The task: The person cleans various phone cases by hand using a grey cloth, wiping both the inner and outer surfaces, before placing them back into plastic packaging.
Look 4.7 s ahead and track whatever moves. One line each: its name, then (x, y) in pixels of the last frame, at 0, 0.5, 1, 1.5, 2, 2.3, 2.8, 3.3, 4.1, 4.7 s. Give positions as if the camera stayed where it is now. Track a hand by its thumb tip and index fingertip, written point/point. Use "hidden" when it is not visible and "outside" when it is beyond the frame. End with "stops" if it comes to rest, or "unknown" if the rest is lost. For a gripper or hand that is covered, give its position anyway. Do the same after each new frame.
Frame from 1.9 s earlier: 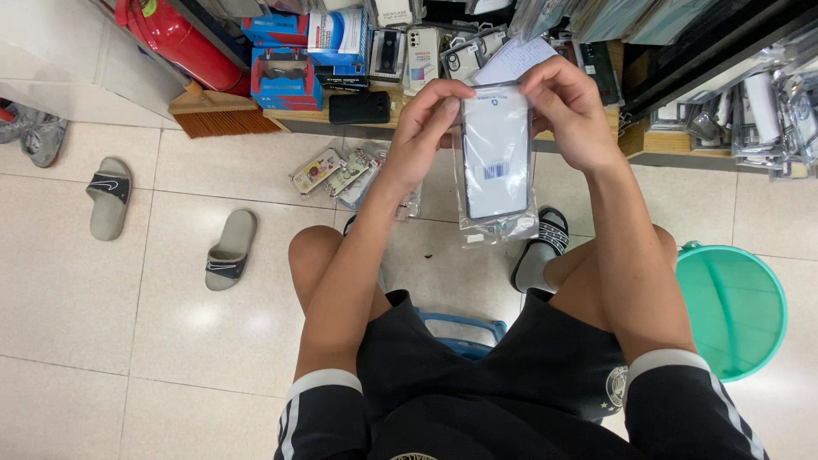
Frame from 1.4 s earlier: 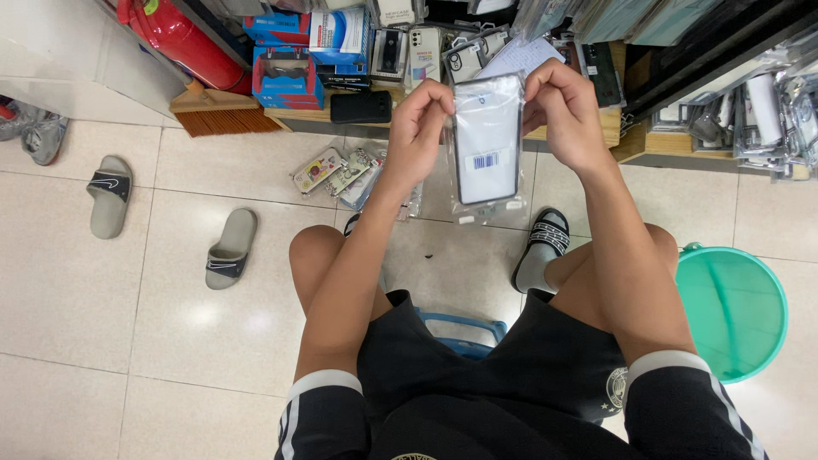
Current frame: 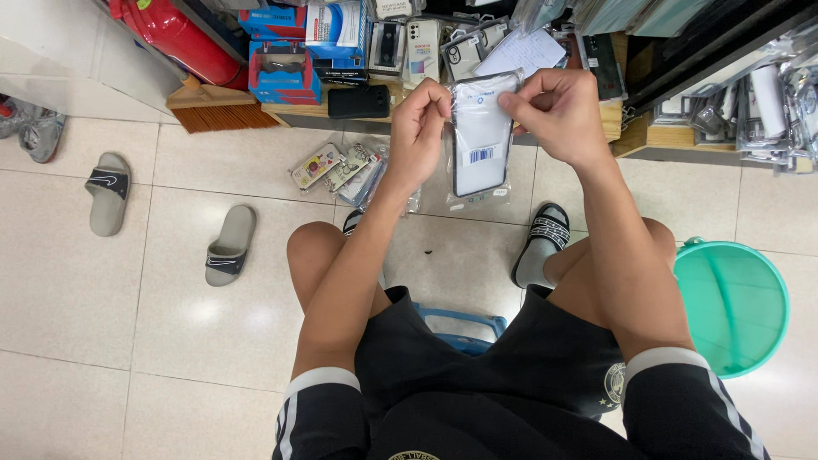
bagged grey phone case marked J7: (482, 138) (484, 137) (480, 134) (466, 131) (476, 122) (496, 131) (519, 96) (494, 191) (505, 185) (505, 185)
left hand: (441, 101)/(445, 118) (473, 105)/(449, 117) (453, 94)/(453, 91) (448, 95)/(451, 96) (446, 95)/(452, 87) (479, 120)/(477, 88) (476, 157)/(493, 149) (486, 237)/(497, 226) (326, 104)/(331, 87) (336, 174)/(312, 151)
right hand: (501, 96)/(517, 113) (502, 95)/(522, 115) (509, 88)/(532, 54) (495, 98)/(504, 106) (491, 108)/(500, 115) (512, 113)/(525, 111) (520, 133)/(524, 114) (484, 194)/(486, 190) (578, 201)/(571, 194) (615, 212)/(627, 209)

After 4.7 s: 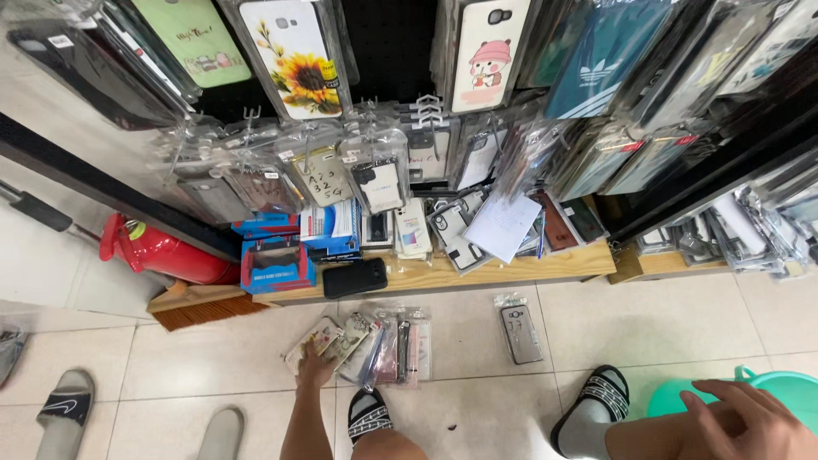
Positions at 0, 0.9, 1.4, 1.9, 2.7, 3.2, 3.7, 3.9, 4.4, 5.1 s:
cream Patrick cartoon phone case: (316, 342) (321, 319) (575, 371) (540, 350) (532, 349) (537, 337) (539, 350) (530, 347) (539, 363) (527, 390)
clear plastic bag: (313, 345) (319, 309) (582, 348) (539, 349) (525, 346) (532, 328) (531, 341) (525, 342) (536, 364) (525, 393)
white paper insert: hidden (318, 309) (540, 332) hidden hidden hidden hidden hidden hidden (504, 344)
left hand: (337, 360)/(308, 338) (306, 338)/(300, 329) (525, 356)/(505, 312) (502, 321)/(487, 289) (487, 311)/(484, 314) (500, 321)/(498, 327) (506, 325)/(503, 331) (504, 327)/(502, 334) (500, 341)/(491, 348) (523, 371)/(510, 296)
right hand: (686, 399)/(695, 392) (643, 382)/(641, 372) (563, 278)/(551, 270) (526, 324)/(517, 304) (513, 345)/(521, 325) (525, 338)/(521, 335) (526, 322)/(531, 328) (526, 322)/(531, 327) (541, 322)/(527, 332) (534, 354)/(544, 364)

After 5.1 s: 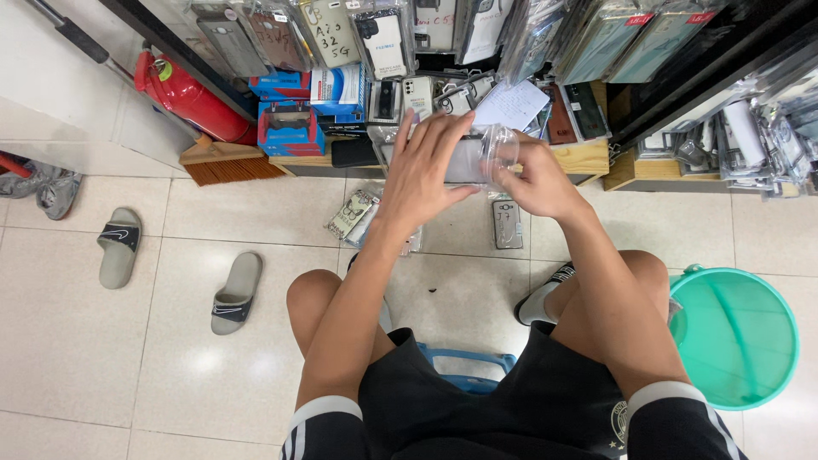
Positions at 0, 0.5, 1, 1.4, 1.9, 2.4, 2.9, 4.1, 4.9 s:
cream Patrick cartoon phone case: (458, 157) (521, 113) (499, 105) (452, 134) (467, 121) (525, 92) (601, 71) (583, 112) (456, 126)
clear plastic bag: (454, 156) (469, 140) (460, 155) (455, 161) (459, 174) (482, 184) (459, 215) (714, 437) (714, 437)
white paper insert: (463, 158) (518, 115) (496, 105) (457, 152) (463, 139) (469, 128) (467, 176) (428, 96) (428, 96)
left hand: (480, 192)/(471, 113) (464, 167)/(436, 110) (434, 152)/(427, 118) (425, 117)/(424, 111) (475, 153)/(453, 113) (457, 154)/(458, 133) (452, 186)/(461, 169) (466, 129)/(460, 128) (462, 161)/(472, 130)
right hand: (482, 163)/(492, 177) (578, 89)/(564, 99) (555, 103)/(532, 95) (478, 180)/(491, 170) (464, 169)/(494, 168) (542, 115)/(554, 119) (650, 83)/(638, 97) (632, 98)/(630, 104) (666, 270)/(687, 260)

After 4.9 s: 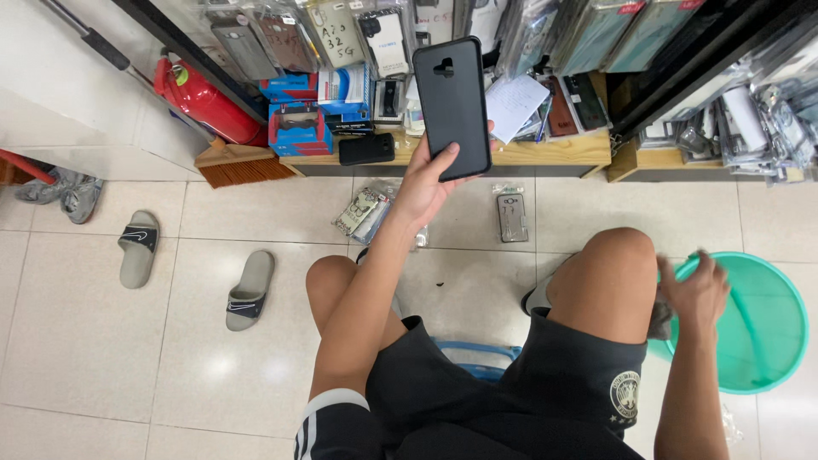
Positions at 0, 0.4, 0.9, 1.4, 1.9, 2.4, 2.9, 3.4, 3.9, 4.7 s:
cream Patrick cartoon phone case: (452, 109) (461, 109) (467, 120) (464, 114) (475, 120) (463, 126) (477, 139) (486, 144) (469, 125) (480, 152)
grey cloth: (661, 317) (688, 276) (728, 216) (462, 153) (457, 145) (454, 171) (493, 122) (501, 143) (468, 195) (485, 152)
left hand: (458, 141)/(468, 113) (464, 139)/(462, 104) (434, 128)/(487, 118) (443, 135)/(450, 105) (449, 141)/(460, 115) (437, 134)/(452, 109) (458, 146)/(476, 119) (466, 145)/(488, 124) (444, 136)/(459, 109) (468, 145)/(493, 130)
right hand: (667, 252)/(689, 242) (663, 312)/(670, 307) (790, 218)/(778, 208) (453, 166)/(455, 164) (462, 155)/(461, 146) (452, 173)/(444, 165) (511, 116)/(506, 97) (504, 121)/(508, 111) (462, 186)/(468, 194) (487, 125)/(485, 113)

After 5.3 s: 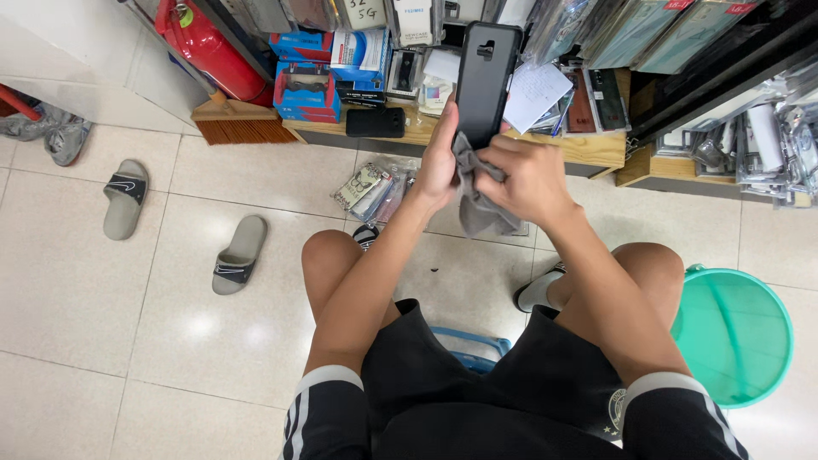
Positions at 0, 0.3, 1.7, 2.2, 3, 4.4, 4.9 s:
cream Patrick cartoon phone case: (483, 92) (489, 88) (489, 125) (489, 133) (495, 145) (506, 154) (487, 142)
grey cloth: (479, 192) (495, 139) (544, 122) (478, 129) (501, 118) (547, 129) (499, 155)
left hand: (454, 108)/(467, 82) (453, 98)/(503, 102) (494, 122)/(481, 102) (463, 114)/(506, 116) (475, 119)/(515, 121) (489, 124)/(527, 121) (462, 110)/(500, 103)
right hand: (474, 168)/(479, 169) (505, 140)/(503, 143) (536, 106)/(544, 101) (477, 144)/(469, 123) (507, 125)/(512, 99) (548, 94)/(549, 91) (488, 125)/(495, 121)

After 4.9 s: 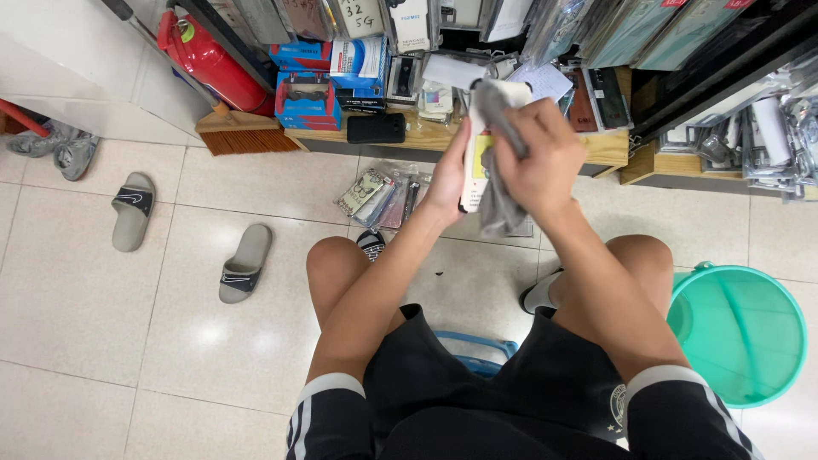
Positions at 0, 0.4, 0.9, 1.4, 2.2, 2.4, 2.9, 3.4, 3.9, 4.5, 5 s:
cream Patrick cartoon phone case: (488, 147) (470, 129) (477, 134) (482, 134) (499, 150) (492, 139) (465, 115) (509, 156) (464, 122) (396, 101) (409, 101)
grey cloth: (500, 160) (460, 159) (468, 165) (473, 166) (523, 150) (497, 152) (481, 169) (556, 121) (694, 136) (673, 331) (668, 323)
left hand: (462, 115)/(500, 107) (446, 108)/(473, 92) (454, 118)/(466, 98) (462, 116)/(490, 107) (480, 119)/(494, 98) (475, 111)/(493, 90) (433, 94)/(480, 76) (488, 130)/(510, 116) (474, 125)/(462, 97) (368, 85)/(382, 74) (392, 85)/(391, 69)
right hand: (488, 130)/(495, 126) (458, 157)/(462, 153) (462, 158)/(469, 156) (470, 153)/(482, 156) (514, 114)/(521, 105) (500, 131)/(509, 125) (491, 152)/(494, 154) (566, 85)/(570, 82) (722, 151)/(715, 142) (704, 328)/(702, 327) (694, 328)/(718, 334)

